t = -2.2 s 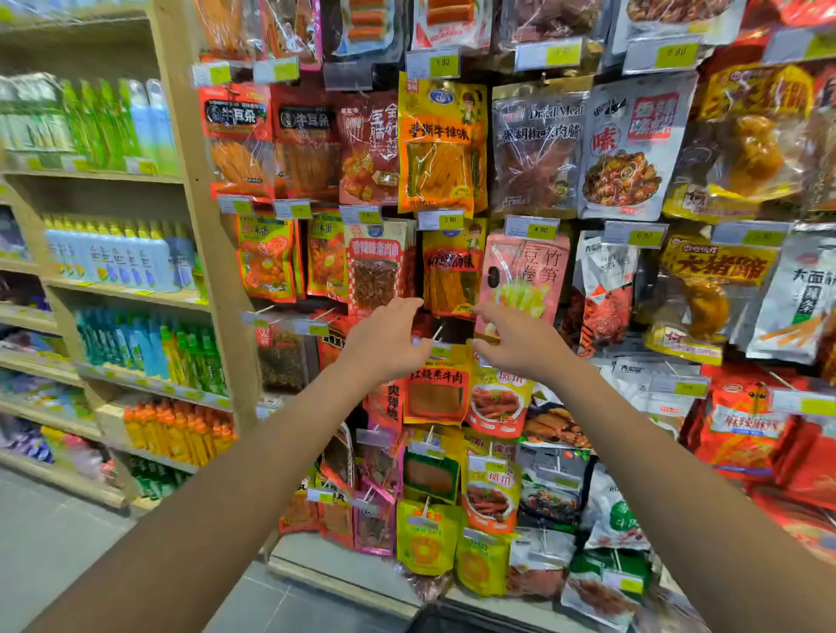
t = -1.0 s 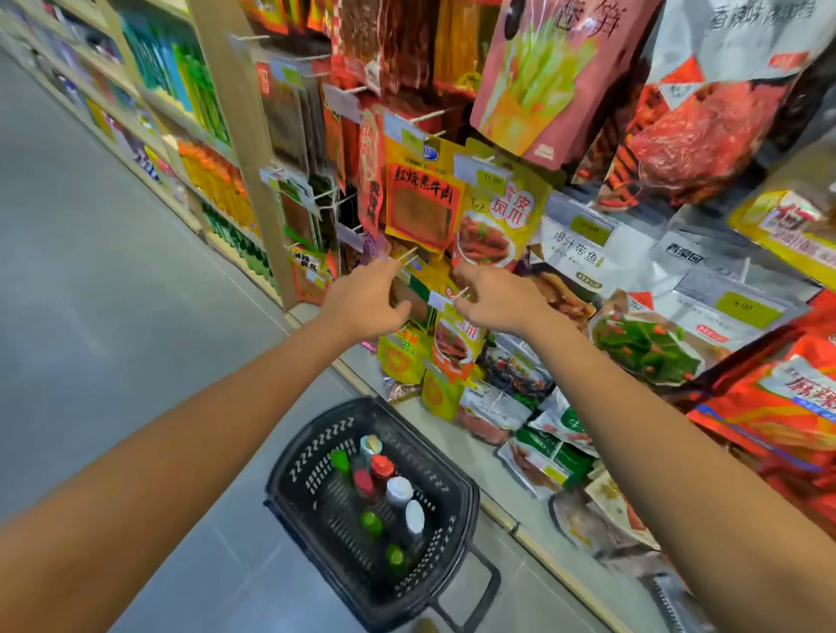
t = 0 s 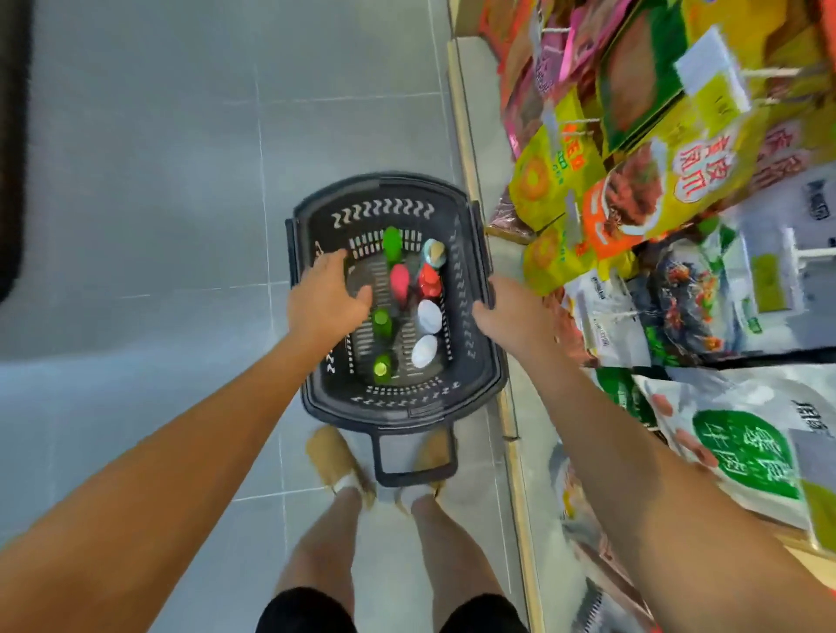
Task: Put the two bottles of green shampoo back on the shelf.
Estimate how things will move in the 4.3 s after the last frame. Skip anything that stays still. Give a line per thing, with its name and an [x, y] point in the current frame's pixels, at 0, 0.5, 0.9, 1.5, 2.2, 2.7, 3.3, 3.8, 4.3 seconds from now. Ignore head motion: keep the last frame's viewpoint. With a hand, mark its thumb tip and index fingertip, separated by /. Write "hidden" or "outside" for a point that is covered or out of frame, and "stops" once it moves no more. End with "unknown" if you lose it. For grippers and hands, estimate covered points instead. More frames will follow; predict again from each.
black plastic shopping basket: [396, 303] [396, 303] [398, 306] [389, 307] [337, 209] [312, 11] outside outside outside
green Rejoice shampoo bottle: [381, 324] [381, 324] [382, 321] [373, 318] [314, 213] [291, 20] outside outside outside
green Rejoice shampoo bottle: [383, 368] [383, 368] [382, 363] [369, 364] [309, 276] [288, 82] outside outside outside
green shampoo bottle with white label: [392, 244] [392, 244] [392, 249] [387, 246] [336, 117] outside outside outside outside
red shampoo bottle with white label: [400, 283] [400, 283] [399, 284] [392, 281] [338, 157] outside outside outside outside
left hand: [371, 286]/[348, 258] [329, 302]/[291, 275] [322, 304]/[291, 276] [305, 286]/[278, 262] [202, 137]/[165, 102] outside outside outside outside
right hand: [475, 300]/[483, 283] [468, 295]/[487, 264] [472, 293]/[487, 262] [468, 291]/[485, 262] [438, 147]/[466, 111] outside outside outside outside

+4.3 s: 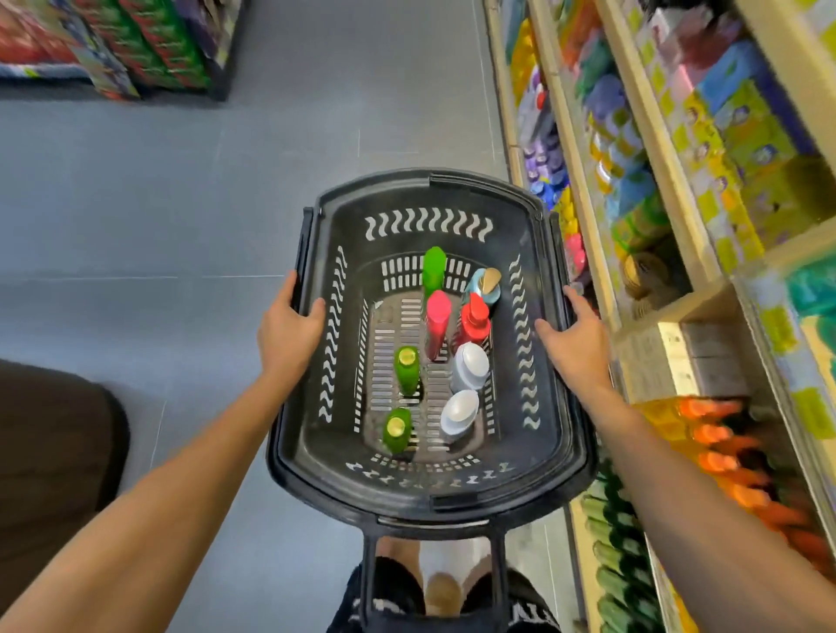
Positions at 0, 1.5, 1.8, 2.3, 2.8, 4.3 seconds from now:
black plastic shopping basket: [431, 350] [431, 1] outside outside outside outside
green Rejoice shampoo bottle: [408, 368] outside outside outside outside outside
green Rejoice shampoo bottle: [398, 429] outside outside outside outside outside
green shampoo bottle with white label: [434, 270] outside outside outside outside outside
red shampoo bottle with white label: [438, 320] outside outside outside outside outside
left hand: [321, 299]/[292, 269] outside outside outside outside outside
right hand: [537, 318]/[568, 285] outside outside outside outside outside

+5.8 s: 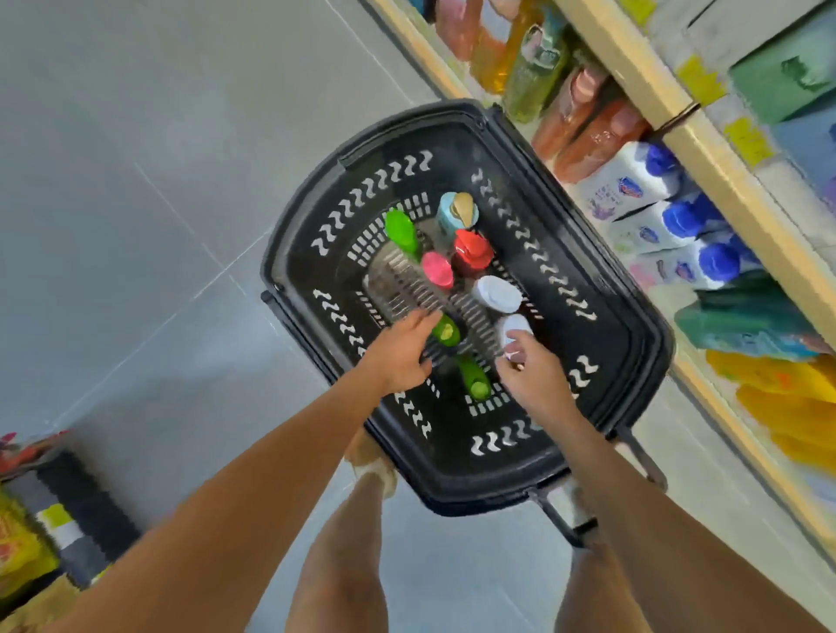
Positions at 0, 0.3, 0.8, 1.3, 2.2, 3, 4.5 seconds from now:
left hand: [430, 363]/[436, 307] [443, 363]/[462, 313] [433, 341]/[458, 312] [436, 343]/[453, 324] unknown
right hand: [497, 359]/[501, 337] [477, 385]/[508, 358] [456, 383]/[490, 366] [473, 377]/[496, 370] unknown

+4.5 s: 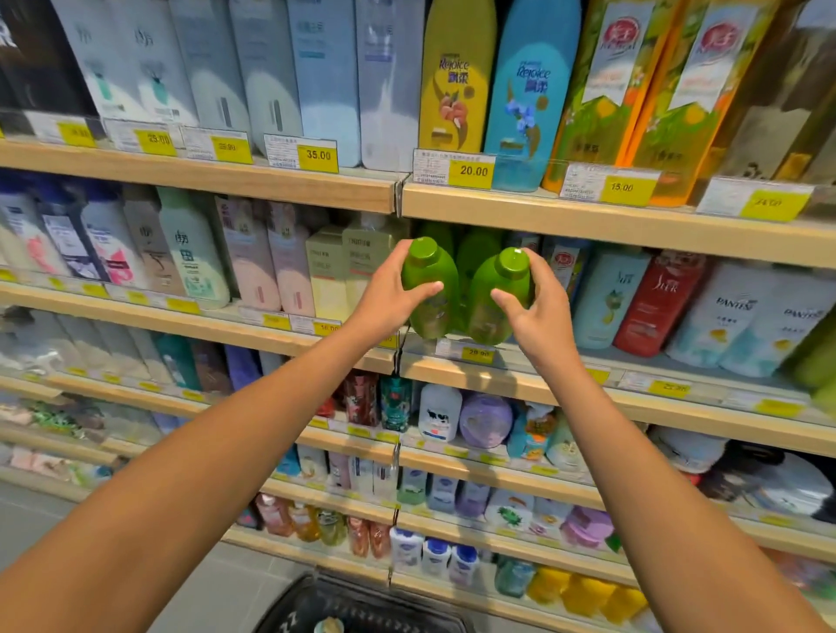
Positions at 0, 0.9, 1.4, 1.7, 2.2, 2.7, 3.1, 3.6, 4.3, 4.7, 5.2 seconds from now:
green Rejoice shampoo bottle: [498, 298] [499, 301] [491, 295] [486, 295] [488, 293] [490, 290] [490, 289] [481, 286] stops
left hand: [442, 284]/[431, 250] [446, 276]/[432, 250] [446, 273]/[423, 258] [446, 276]/[427, 255] [436, 283]/[421, 259] [438, 291]/[418, 268] [455, 306]/[419, 285] [453, 305]/[408, 278] [447, 304]/[405, 283] [444, 326]/[404, 305] [383, 465]/[382, 449]
right hand: [489, 287]/[510, 253] [503, 294]/[522, 277] [493, 281]/[510, 264] [487, 289]/[506, 266] [486, 306]/[502, 288] [487, 313]/[500, 290] [487, 311]/[498, 290] [481, 309]/[491, 287] [478, 309]/[491, 294] [484, 320]/[502, 310] [441, 470]/[445, 465]

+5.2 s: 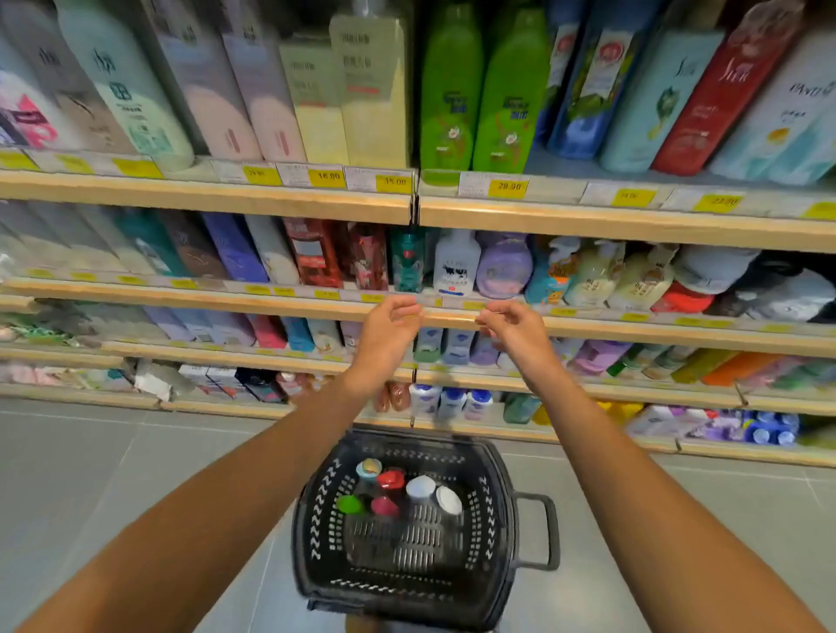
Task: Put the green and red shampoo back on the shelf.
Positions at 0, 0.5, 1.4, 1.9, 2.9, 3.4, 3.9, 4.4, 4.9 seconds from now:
green shampoo bottle with white label: [350, 505] [352, 506] [353, 507] [346, 511] [381, 376] [519, 281] [674, 148] [696, 70] [660, 83]
red shampoo bottle with white label: [384, 508] [384, 508] [385, 511] [386, 511] [472, 370] [569, 274] [714, 166] [751, 141] [746, 135]
left hand: [420, 317]/[414, 303] [367, 457]/[371, 447] [349, 519]/[350, 494] [351, 518]/[340, 503] [399, 348]/[388, 324] [525, 251]/[495, 221] [639, 115]/[613, 94] [648, 41]/[617, 40] [659, 47]/[609, 37]
right hand: [480, 316]/[482, 312] [419, 474]/[419, 466] [379, 526]/[385, 501] [380, 517]/[387, 498] [471, 355]/[490, 331] [571, 244]/[584, 218] [744, 122]/[751, 99] [803, 98]/[801, 88] [810, 84]/[815, 87]

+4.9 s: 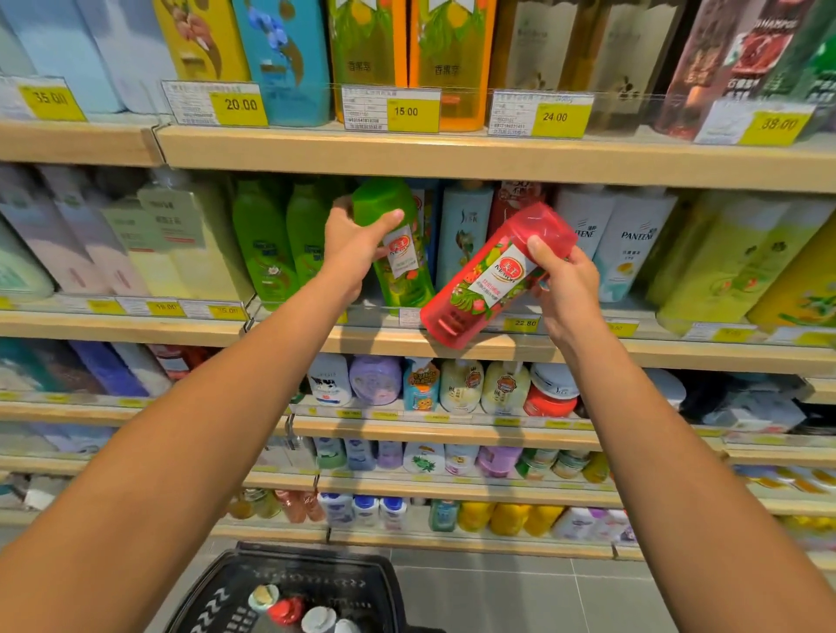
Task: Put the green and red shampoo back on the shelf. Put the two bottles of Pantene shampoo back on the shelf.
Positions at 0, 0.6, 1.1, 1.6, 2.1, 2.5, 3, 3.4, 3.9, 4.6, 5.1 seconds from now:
green shampoo bottle with white label: [395, 244] [382, 247] [383, 247] [379, 247] [375, 248] [373, 247] [374, 248] [374, 248] [374, 248] hidden hidden
red shampoo bottle with white label: [498, 277] [484, 246] [441, 246] [436, 246] [431, 245] [428, 245] [429, 246] [429, 246] [429, 246] hidden hidden
left hand: [399, 214]/[370, 203] [391, 211]/[346, 190] [388, 223]/[366, 216] [377, 235]/[354, 212] [370, 232]/[346, 208] [358, 228]/[334, 212] [359, 241]/[331, 226] [343, 302]/[321, 284] [247, 459]/[253, 438] outside outside
right hand: [527, 242]/[535, 242] [507, 220]/[521, 222] [436, 214]/[453, 204] [433, 239]/[448, 218] [425, 234]/[441, 217] [423, 234]/[440, 216] [423, 245]/[447, 235] [411, 293]/[429, 284] [304, 439]/[299, 441] outside outside

